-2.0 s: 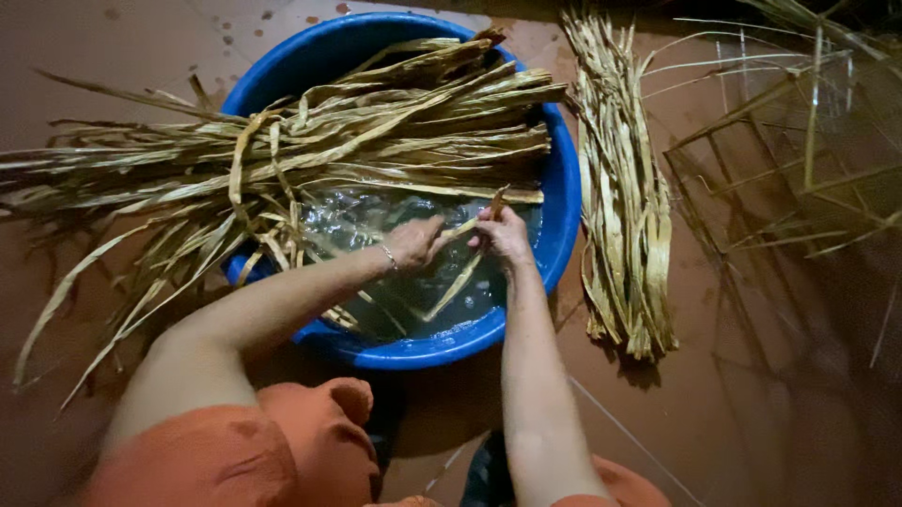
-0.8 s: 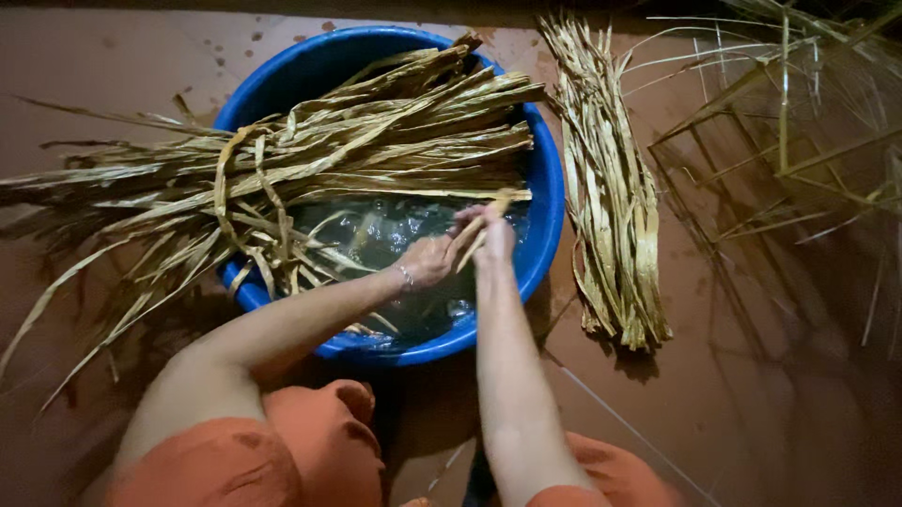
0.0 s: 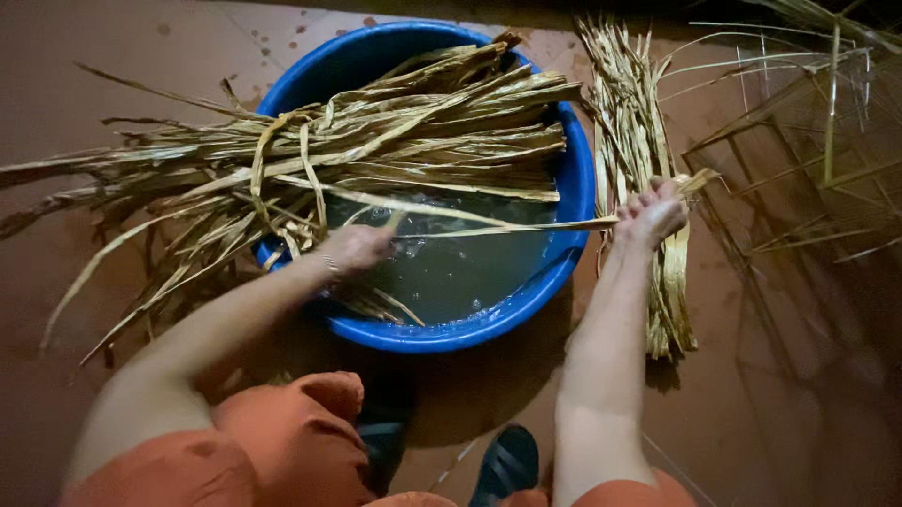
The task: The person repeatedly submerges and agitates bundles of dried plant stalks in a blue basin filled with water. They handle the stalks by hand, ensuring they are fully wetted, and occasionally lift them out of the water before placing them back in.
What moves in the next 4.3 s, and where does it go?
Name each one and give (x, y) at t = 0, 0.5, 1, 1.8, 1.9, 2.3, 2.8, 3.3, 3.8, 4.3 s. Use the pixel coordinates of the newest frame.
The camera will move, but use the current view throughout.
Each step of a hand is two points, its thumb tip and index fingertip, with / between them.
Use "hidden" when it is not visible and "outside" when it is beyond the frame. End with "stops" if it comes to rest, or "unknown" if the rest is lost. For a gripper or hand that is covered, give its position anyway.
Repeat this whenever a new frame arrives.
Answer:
small bunch of dried plant stalks: (500, 228) (458, 275) (457, 279) (463, 264) (465, 269) (461, 286) (455, 282) (487, 245) (480, 261) (460, 276)
left hand: (389, 250)/(386, 230) (399, 232)/(398, 228) (428, 250)/(431, 243) (476, 233)/(467, 239) (481, 235)/(471, 242) (464, 231)/(461, 235) (470, 222)/(467, 240) (470, 244)/(462, 245) (371, 252)/(368, 242) (450, 226)/(468, 203)
right hand: (667, 179)/(650, 179) (522, 196)/(516, 204) (515, 205)/(516, 210) (482, 205)/(484, 209) (489, 204)/(487, 211) (486, 207)/(487, 211) (475, 204)/(462, 205) (560, 173)/(549, 176) (585, 177)/(570, 185) (520, 214)/(510, 216)

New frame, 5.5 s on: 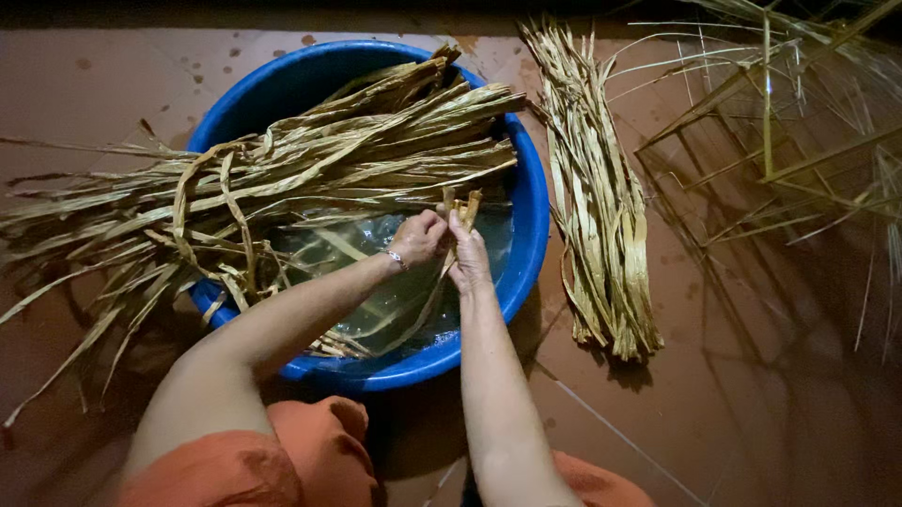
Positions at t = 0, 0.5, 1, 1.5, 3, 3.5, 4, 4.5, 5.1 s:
small bunch of dried plant stalks: (434, 293) (448, 263) (476, 260) (461, 305) (436, 308) (432, 304) (433, 301) (452, 285) (492, 267)
left hand: (445, 224)/(440, 230) (451, 237)/(445, 236) (379, 266)/(371, 260) (337, 263)/(334, 261) (453, 237)/(444, 249) (429, 246)/(428, 248) (443, 235)/(444, 238) (452, 252)/(441, 255) (384, 277)/(380, 271)
right hand: (456, 213)/(442, 210) (504, 194)/(495, 196) (640, 205)/(635, 212) (536, 202)/(534, 205) (460, 217)/(457, 228) (450, 225)/(449, 226) (455, 219)/(444, 218) (509, 203)/(498, 203) (648, 209)/(637, 209)

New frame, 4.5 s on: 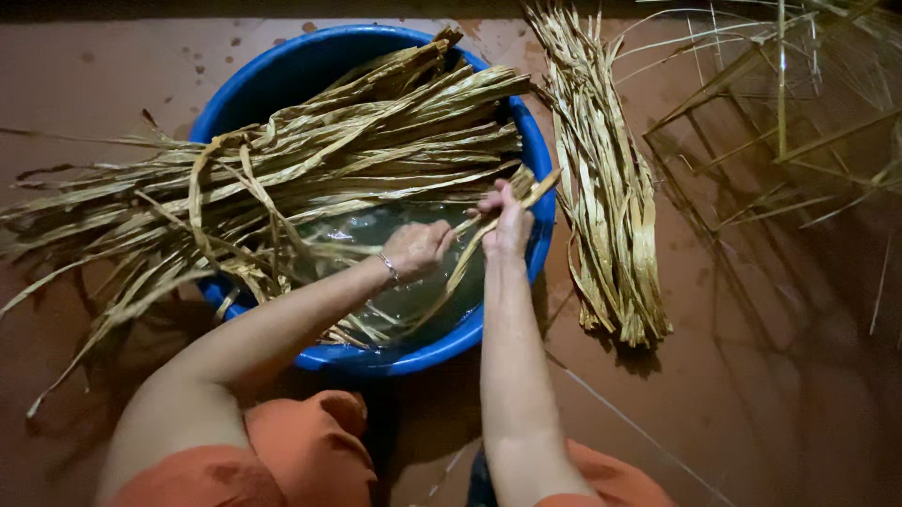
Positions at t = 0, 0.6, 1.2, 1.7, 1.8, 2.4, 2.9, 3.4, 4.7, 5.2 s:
small bunch of dried plant stalks: (454, 270) (495, 252) (493, 252) (492, 256) (490, 252) (426, 295) (474, 257) (437, 241) (442, 261) (485, 254)
left hand: (454, 237)/(442, 241) (386, 263)/(381, 258) (388, 243)/(386, 230) (413, 280)/(414, 268) (406, 262)/(410, 260) (400, 241)/(398, 227) (389, 234)/(384, 228) (342, 251)/(327, 266) (347, 251)/(341, 256) (421, 233)/(428, 202)
right hand: (512, 186)/(501, 186) (656, 190)/(646, 190) (671, 174)/(644, 188) (721, 206)/(689, 214) (719, 200)/(691, 207) (402, 241)/(399, 221) (486, 198)/(490, 201) (442, 232)/(438, 218) (448, 224)/(464, 216) (557, 145)/(545, 157)

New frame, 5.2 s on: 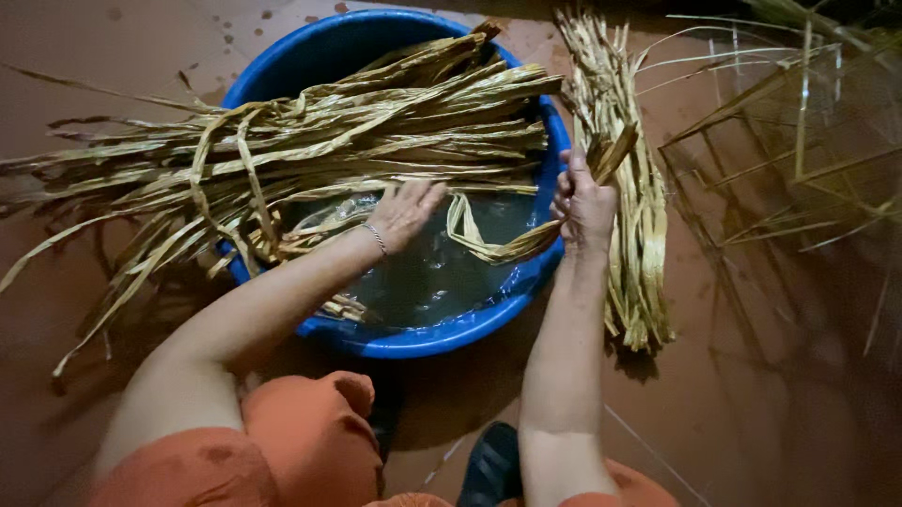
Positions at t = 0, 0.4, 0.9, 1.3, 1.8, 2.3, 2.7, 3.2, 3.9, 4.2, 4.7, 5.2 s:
small bunch of dried plant stalks: (493, 251) (531, 213) (555, 196) (629, 221) (666, 145) (642, 182) (634, 191) (704, 167) (672, 179) (672, 179) hidden hidden
small bunch of dried plant stalks: hidden hidden hidden hidden hidden hidden hidden hidden (435, 188) (443, 209) (435, 208) (422, 227)
left hand: (428, 224)/(438, 194) (501, 244)/(508, 234) (396, 223)/(397, 215) (467, 156)/(460, 154) (588, 97)/(615, 82) (442, 212)/(454, 191) (418, 232)/(431, 211) (397, 232)/(407, 212) (410, 194)/(426, 172) (420, 208)/(425, 202) (421, 218)/(426, 211) (396, 235)/(409, 214)
right hand: (576, 148)/(563, 159) (691, 82)/(660, 100) (762, 115)/(728, 138) (809, 213)/(803, 220) (760, 239)/(753, 239) (643, 275)/(638, 264) (626, 292)/(631, 268) (700, 252)/(726, 228) (621, 219)/(629, 203) (486, 259)/(487, 244) (477, 205)/(468, 213) (477, 221)/(475, 217)

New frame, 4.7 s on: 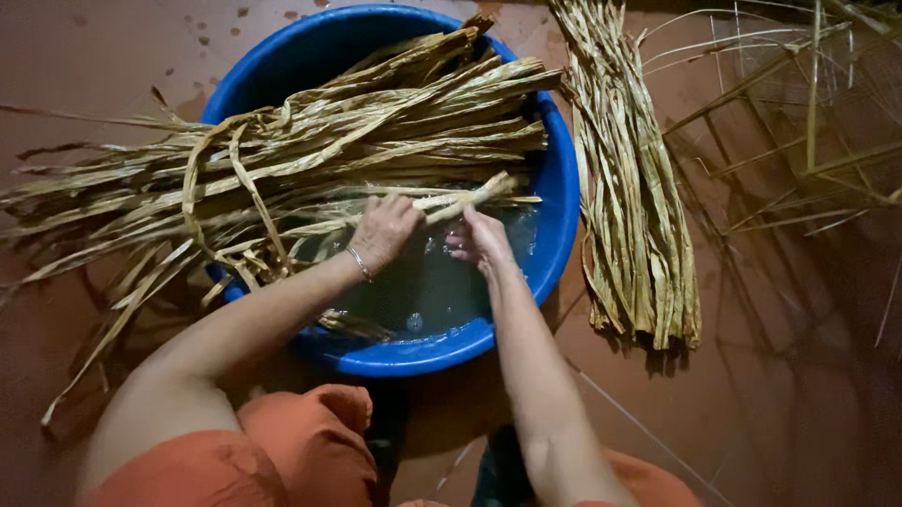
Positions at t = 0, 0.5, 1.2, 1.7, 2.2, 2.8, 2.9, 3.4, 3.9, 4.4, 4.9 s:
small bunch of dried plant stalks: (423, 211) (412, 231) (432, 243) (439, 236) (390, 266) (425, 268) (426, 267) (436, 282) (440, 272) (435, 279) (439, 265)
left hand: (409, 222)/(414, 215) (385, 241)/(398, 218) (435, 239)/(433, 242) (454, 222)/(458, 228) (452, 266)/(441, 268) (374, 297)/(369, 290) (376, 290)/(371, 287) (441, 227)/(435, 231) (463, 236)/(455, 248) (455, 222)/(446, 235) (436, 266)/(428, 272)
right hand: (466, 207)/(458, 215) (468, 223)/(466, 219) (470, 212)/(468, 215) (458, 210)/(448, 222) (489, 214)/(490, 216) (508, 202)/(492, 208) (501, 195)/(494, 207) (457, 214)/(466, 213) (471, 203)/(466, 214) (461, 208)/(453, 212) (501, 204)/(491, 207)

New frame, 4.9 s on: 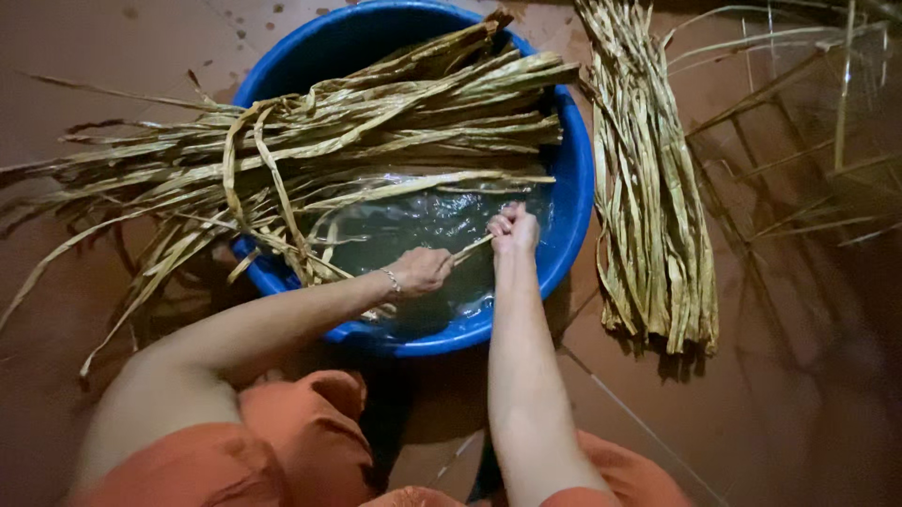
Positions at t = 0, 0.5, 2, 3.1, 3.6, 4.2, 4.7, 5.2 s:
small bunch of dried plant stalks: (454, 259) (425, 254) (443, 270) (438, 266) (419, 252) (451, 256) (446, 258) (437, 253)
left hand: (451, 260)/(442, 265) (367, 267)/(363, 259) (465, 215)/(461, 222) (427, 274)/(418, 277) (355, 250)/(351, 249) (463, 214)/(466, 203) (479, 217)/(476, 218) (398, 259)/(394, 251)
right hand: (519, 200)/(509, 203) (540, 207)/(529, 207) (473, 202)/(475, 205) (519, 209)/(509, 215) (538, 213)/(523, 217) (529, 202)/(515, 204) (494, 195)/(496, 201) (519, 204)/(517, 212)

